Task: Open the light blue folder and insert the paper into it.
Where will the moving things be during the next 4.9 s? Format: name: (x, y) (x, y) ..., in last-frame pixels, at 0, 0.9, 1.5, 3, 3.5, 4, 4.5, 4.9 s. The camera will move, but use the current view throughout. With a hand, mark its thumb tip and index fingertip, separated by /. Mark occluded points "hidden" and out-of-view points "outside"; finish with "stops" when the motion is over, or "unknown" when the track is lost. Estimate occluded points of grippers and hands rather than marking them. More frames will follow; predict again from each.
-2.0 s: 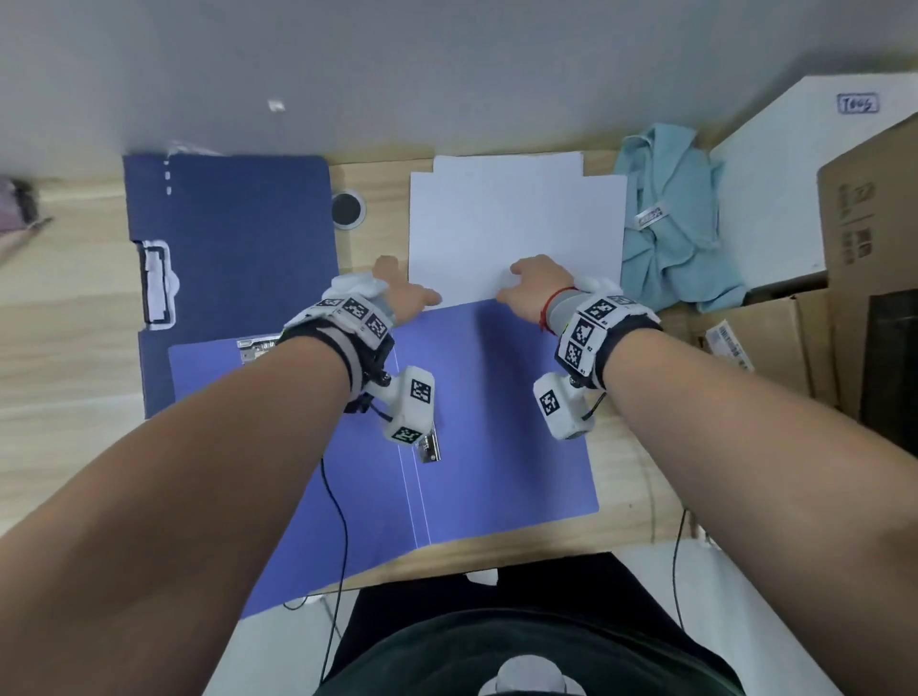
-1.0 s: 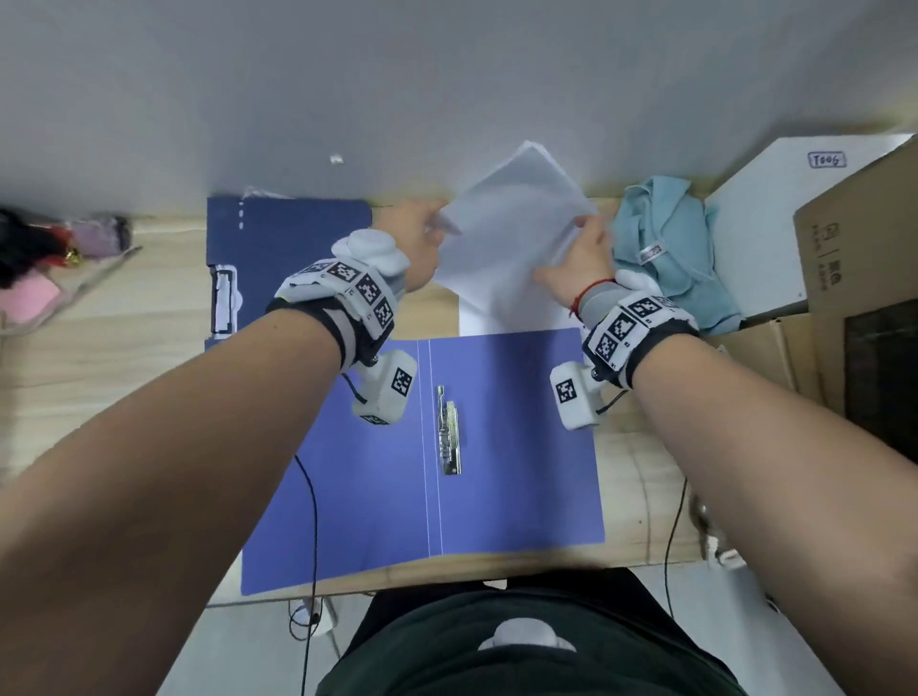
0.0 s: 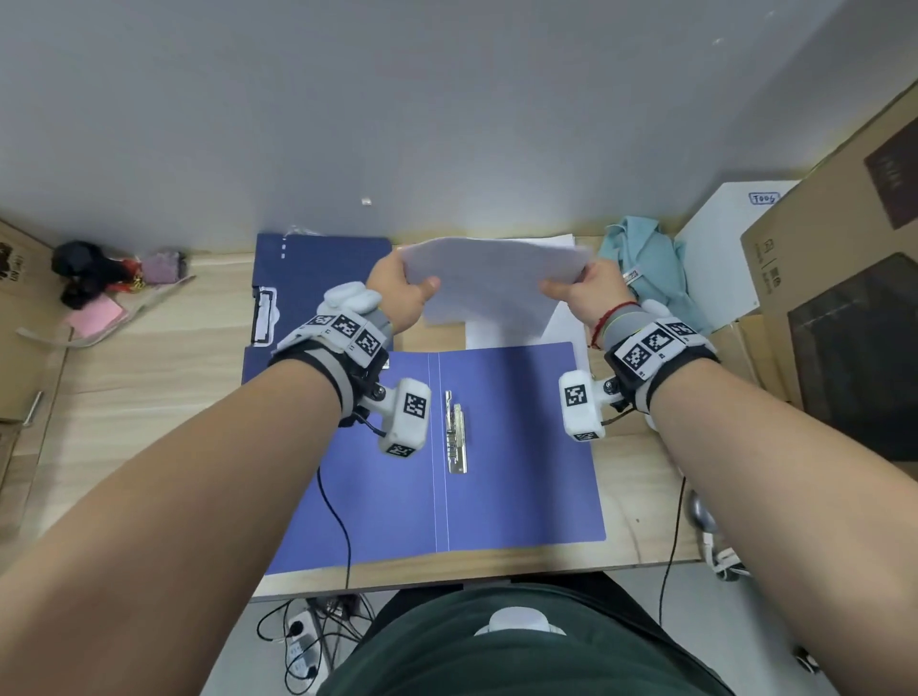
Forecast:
white paper sheet: (492, 281) (492, 319) (534, 414) (518, 439) (516, 438) (517, 438) (516, 438) (523, 449)
left hand: (434, 281)/(428, 260) (433, 311)/(420, 308) (441, 407)/(443, 399) (444, 382)/(456, 406) (451, 451)/(442, 436) (459, 465)/(438, 439) (463, 468)/(437, 439) (460, 457)/(433, 438)
right hand: (541, 284)/(545, 269) (531, 308)/(535, 305) (557, 410)/(586, 412) (547, 428)/(582, 424) (548, 427)/(583, 421) (546, 426)/(584, 421) (541, 428)/(577, 420) (584, 429)/(588, 419)

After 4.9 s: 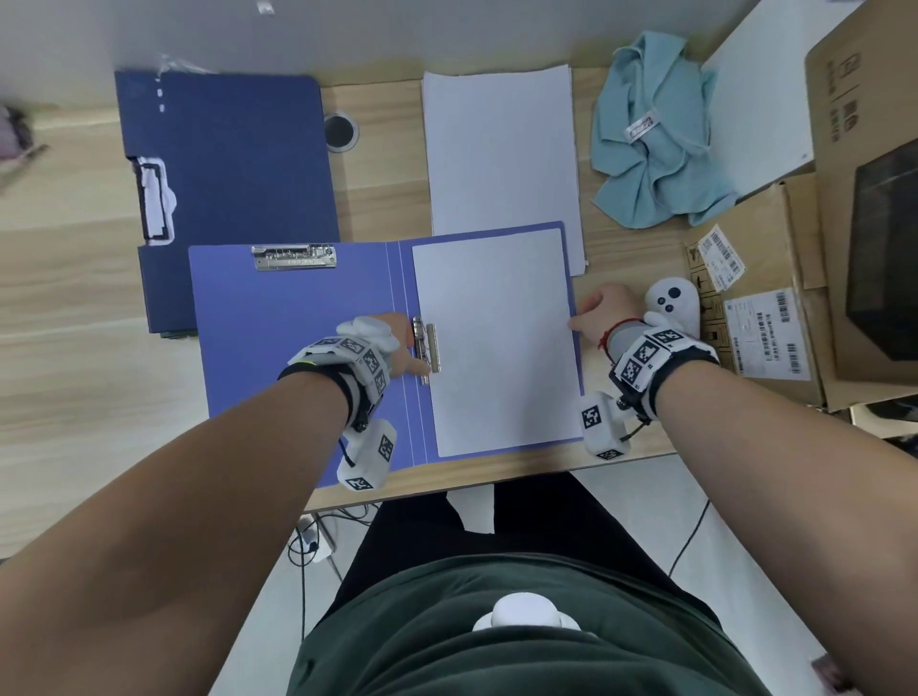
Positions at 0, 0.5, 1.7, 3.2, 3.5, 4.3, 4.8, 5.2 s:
stack of white paper: (502, 155) (502, 155) (433, 63) (342, 323) (309, 402) (290, 387) (289, 389) (277, 387)
left hand: (433, 368)/(400, 347) (436, 258)/(409, 237) (412, 123)/(368, 141) (276, 249)/(267, 278) (246, 330)/(240, 355) (244, 322)/(240, 349) (240, 324)/(235, 336) (234, 330)/(232, 350)
right hand: (574, 327)/(579, 316) (553, 219)/(586, 205) (514, 79)/(505, 54) (396, 193)/(394, 194) (350, 290)/(353, 290) (246, 239)/(283, 259) (259, 247)/(277, 257) (250, 246)/(283, 253)

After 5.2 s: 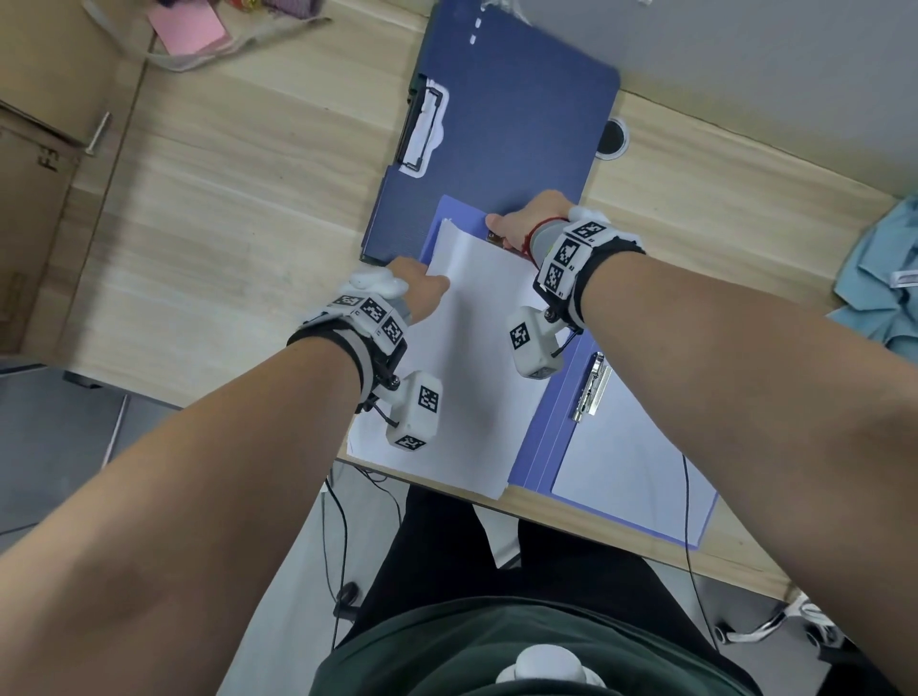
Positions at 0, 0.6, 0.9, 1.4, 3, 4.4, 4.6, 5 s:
stack of white paper: (455, 362) (468, 359) (466, 359) (469, 358) (487, 349) (475, 350) stops
left hand: (433, 285)/(426, 304) (445, 279)/(420, 291) (443, 278)/(419, 282) (447, 278)/(423, 299) (459, 270)/(438, 294) (460, 270)/(426, 287) (452, 278)/(411, 303) (433, 312)/(393, 318)
right hand: (488, 212)/(516, 235) (564, 225)/(563, 241) (521, 216)/(533, 223) (598, 258)/(587, 248) (548, 208)/(553, 229) (504, 219)/(519, 212) (506, 217)/(525, 224) (519, 244)/(526, 247)

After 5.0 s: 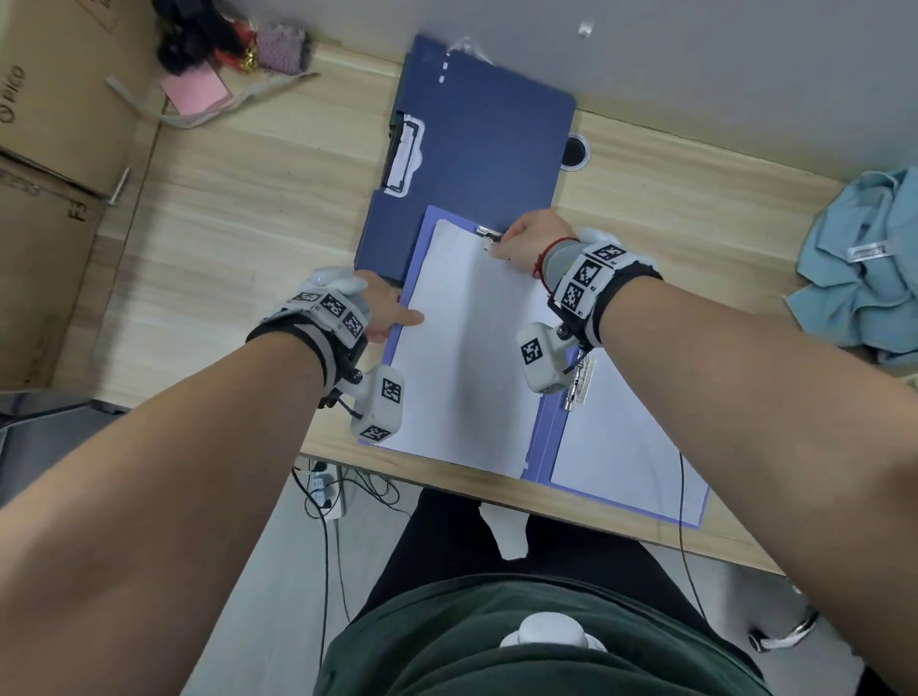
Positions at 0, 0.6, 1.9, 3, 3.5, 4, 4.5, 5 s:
light blue folder: (556, 385) (600, 357) (607, 298) (476, 195) (474, 215) (520, 156) (544, 162) (538, 167)
stack of dark folders with navy cover: (470, 158) (470, 158) (470, 158) (470, 158) (390, 113) (412, 26) outside (576, 8)
left hand: (422, 317)/(386, 325) (649, 203)/(637, 258) (610, 230)/(554, 230) (452, 144)/(396, 161) (453, 160)/(410, 191) (477, 129)/(433, 106) (493, 159)/(460, 75) (480, 179)/(446, 110)
right hand: (493, 249)/(501, 252) (658, 236)/(655, 244) (701, 278)/(700, 285) (519, 173)/(539, 182) (516, 179)/(535, 194) (570, 145)/(577, 136) (600, 160)/(627, 113) (585, 188)/(611, 143)

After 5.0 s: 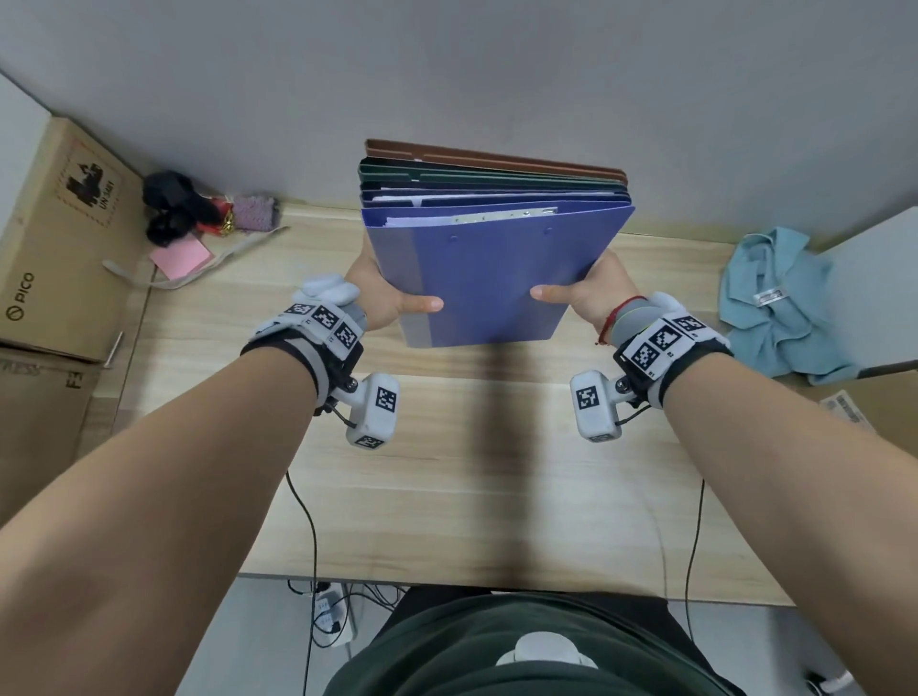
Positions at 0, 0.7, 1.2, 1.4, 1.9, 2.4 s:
light blue folder: (488, 277) (439, 308) (406, 302) (401, 291) (404, 285) (402, 283)
left hand: (442, 300)/(404, 248) (397, 292)/(358, 303) (368, 287)/(330, 301) (371, 277)/(333, 292) (374, 273)/(329, 285) (366, 268)/(312, 273)
right hand: (529, 294)/(542, 254) (473, 315)/(484, 303) (433, 301)/(457, 300) (434, 287)/(462, 293) (435, 284)/(473, 286) (442, 290)/(476, 301)

